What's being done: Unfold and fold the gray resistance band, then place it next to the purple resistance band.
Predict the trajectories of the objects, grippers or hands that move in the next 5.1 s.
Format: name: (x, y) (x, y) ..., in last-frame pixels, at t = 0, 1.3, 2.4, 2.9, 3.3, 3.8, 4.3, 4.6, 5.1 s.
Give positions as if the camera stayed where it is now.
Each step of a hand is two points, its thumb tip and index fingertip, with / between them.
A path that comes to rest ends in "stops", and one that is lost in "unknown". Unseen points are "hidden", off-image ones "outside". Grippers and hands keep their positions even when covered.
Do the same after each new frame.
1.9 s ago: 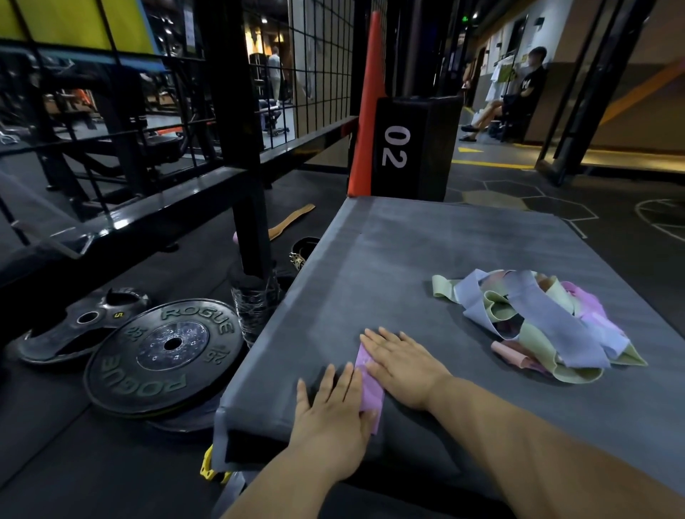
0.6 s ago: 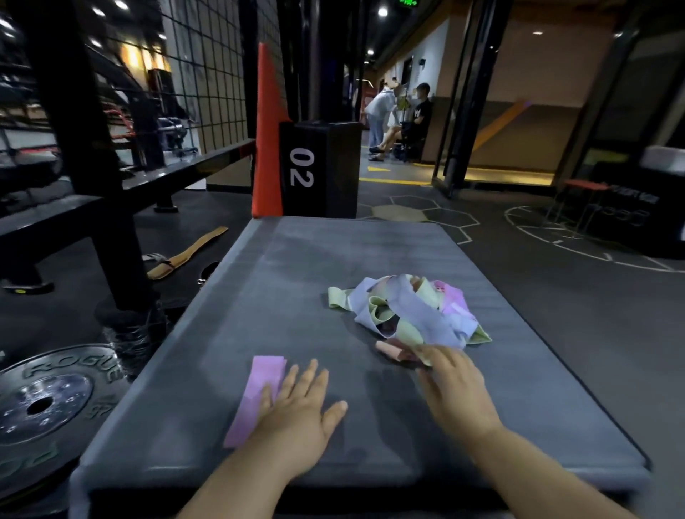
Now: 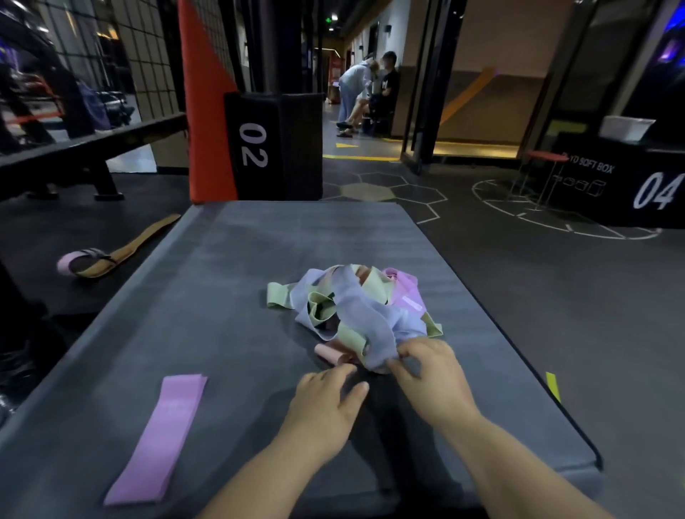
blue-gray resistance band: (369, 321) (385, 427) (386, 394) (373, 414) (368, 419) (383, 418) (387, 404) (387, 416) (385, 416)
left hand: (363, 379)/(355, 360) (322, 392)/(321, 374) (284, 388)/(290, 394) (286, 398)/(284, 412) (291, 408)/(281, 383) (290, 410)/(285, 381) (282, 409)/(283, 392) (280, 408)/(282, 390) (276, 405)/(278, 399)
right hand: (390, 359)/(395, 364) (441, 393)/(439, 369) (483, 382)/(471, 378) (447, 386)/(444, 398) (423, 414)/(434, 399) (446, 406)/(462, 390) (493, 388)/(467, 364) (466, 422)/(455, 385) (476, 415)/(478, 383)

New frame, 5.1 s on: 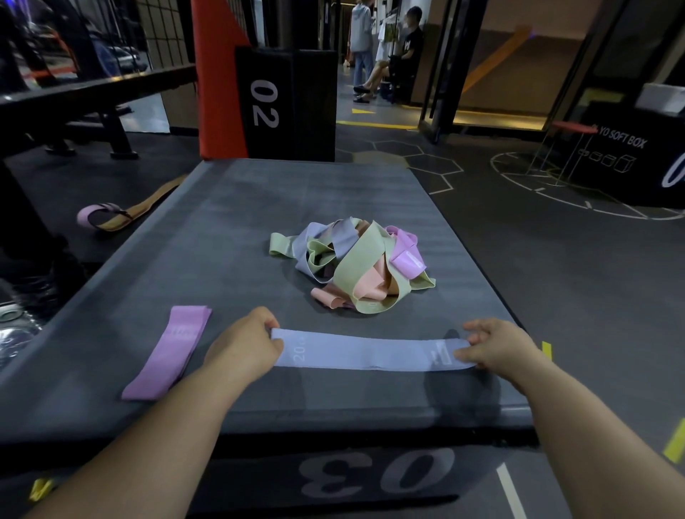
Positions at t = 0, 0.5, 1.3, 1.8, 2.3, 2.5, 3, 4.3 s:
blue-gray resistance band: (371, 352) (372, 333) (356, 363) (361, 360) (380, 347) (386, 345) (394, 352) (388, 365)
left hand: (272, 336)/(273, 331) (271, 331)/(273, 323) (264, 358)/(264, 330) (347, 347)/(336, 305) (386, 368)/(379, 305) (374, 357)/(367, 316) (359, 365)/(361, 328) (354, 356)/(354, 337)
right hand: (457, 358)/(463, 332) (462, 340)/(465, 337) (433, 361)/(429, 354) (375, 340)/(377, 355) (391, 347)/(388, 350) (404, 343)/(397, 342) (429, 344)/(425, 342) (433, 366)/(436, 355)

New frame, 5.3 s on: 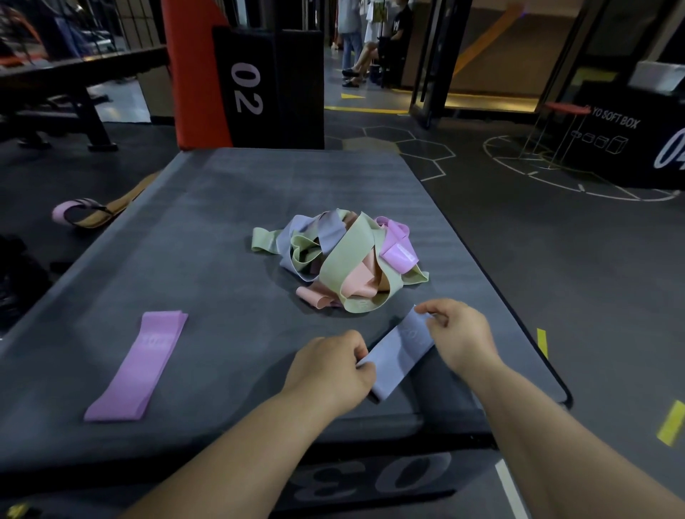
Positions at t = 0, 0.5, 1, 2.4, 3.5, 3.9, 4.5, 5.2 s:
blue-gray resistance band: (396, 353) (394, 355) (396, 357) (395, 356) (364, 345) (196, 337) (45, 361) (53, 366)
left hand: (369, 355)/(362, 356) (372, 349)/(373, 327) (385, 375)/(392, 338) (375, 359)/(373, 343) (340, 365)/(328, 352) (171, 375)/(151, 390) (8, 395)/outside outside
right hand: (437, 317)/(416, 308) (423, 318)/(410, 299) (404, 332)/(407, 302) (428, 321)/(431, 327) (398, 300)/(402, 305) (235, 283)/(238, 288) (94, 306)/(94, 307) (98, 307)/(100, 309)

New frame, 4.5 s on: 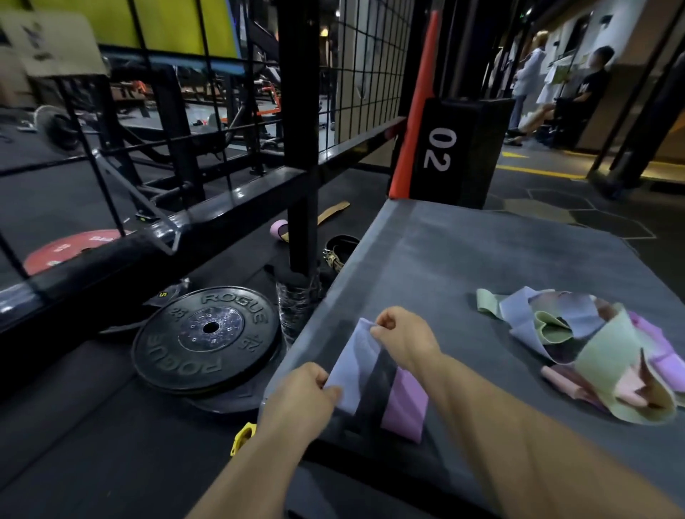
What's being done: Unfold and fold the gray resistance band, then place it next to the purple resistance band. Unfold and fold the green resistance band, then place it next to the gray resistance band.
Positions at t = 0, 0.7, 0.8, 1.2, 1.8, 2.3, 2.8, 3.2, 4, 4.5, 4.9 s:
green resistance band: (618, 361) (618, 361) (618, 361) (618, 361) (618, 361) (618, 361) (618, 361) (618, 361) (636, 388) (633, 438) (605, 442)
left hand: (336, 383)/(326, 390) (327, 374)/(322, 381) (328, 374)/(323, 378) (323, 375)/(316, 378) (338, 375)/(333, 343) (339, 381)/(331, 348) (361, 363)/(342, 339) (514, 402)/(501, 397) (641, 404)/(614, 409) (611, 448)/(598, 436) (547, 435)/(538, 432)
right hand: (377, 329)/(377, 330) (370, 328)/(369, 330) (369, 328)/(368, 329) (364, 326)/(362, 328) (349, 340)/(343, 314) (346, 347)/(344, 321) (366, 330)/(362, 303) (578, 411)/(582, 389) (664, 473)/(674, 492) outside outside

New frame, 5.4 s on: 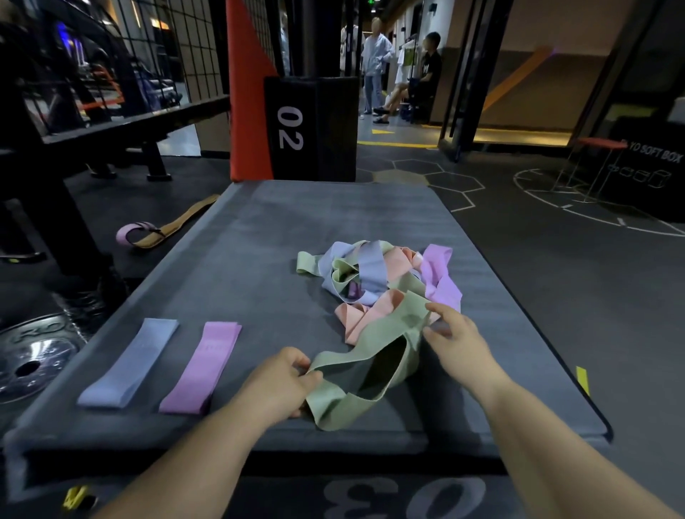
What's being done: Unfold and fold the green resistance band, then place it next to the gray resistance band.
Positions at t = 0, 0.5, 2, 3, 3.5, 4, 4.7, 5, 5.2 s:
green resistance band: (370, 360) (371, 360) (404, 391) (394, 398) (389, 403) (415, 389) (418, 395) stops
left hand: (320, 368)/(311, 366) (334, 404)/(318, 357) (317, 384)/(310, 381) (339, 376)/(334, 363) (365, 377)/(386, 349) (388, 401)/(390, 358) (381, 410)/(379, 359) (383, 419)/(371, 382) (385, 392)/(369, 386)
right hand: (426, 328)/(421, 304) (427, 320)/(427, 307) (504, 397)/(524, 398) (436, 380)/(442, 381) (390, 385)/(391, 384) (435, 359)/(437, 357) (458, 372)/(463, 371) (453, 377)/(458, 375) (453, 378)/(457, 374)

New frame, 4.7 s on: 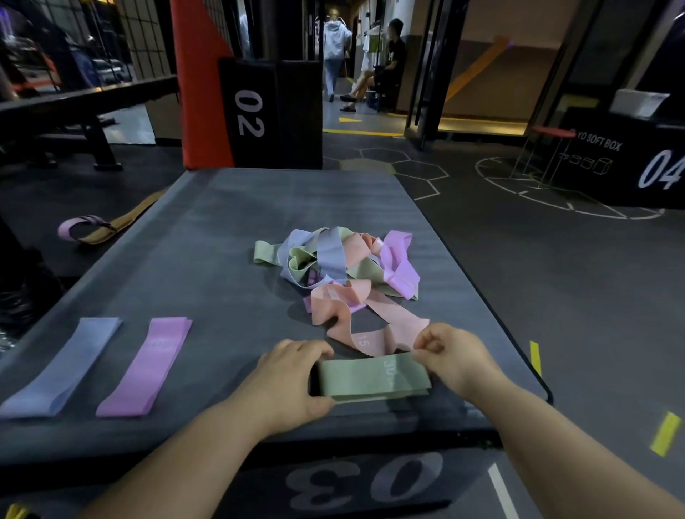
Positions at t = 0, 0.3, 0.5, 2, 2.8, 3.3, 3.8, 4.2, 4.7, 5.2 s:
green resistance band: (374, 378) (371, 381) (372, 381) (417, 365) (413, 368) (413, 368) (413, 368) (418, 366) (416, 363) (406, 360)
left hand: (337, 395)/(336, 345) (339, 404)/(326, 369) (341, 377)/(325, 372) (385, 369)/(379, 360) (379, 374)/(401, 339) (392, 384)/(399, 344) (396, 387)/(402, 344) (392, 367)/(384, 365) (387, 369)/(375, 356) (377, 375)/(370, 361)
right hand: (413, 353)/(417, 352) (409, 358)/(413, 356) (409, 359)/(412, 355) (444, 338)/(441, 329) (437, 352)/(435, 322) (436, 352)/(436, 322) (446, 345)/(440, 319) (450, 346)/(458, 343) (450, 340)/(463, 347) (443, 334)/(445, 328)

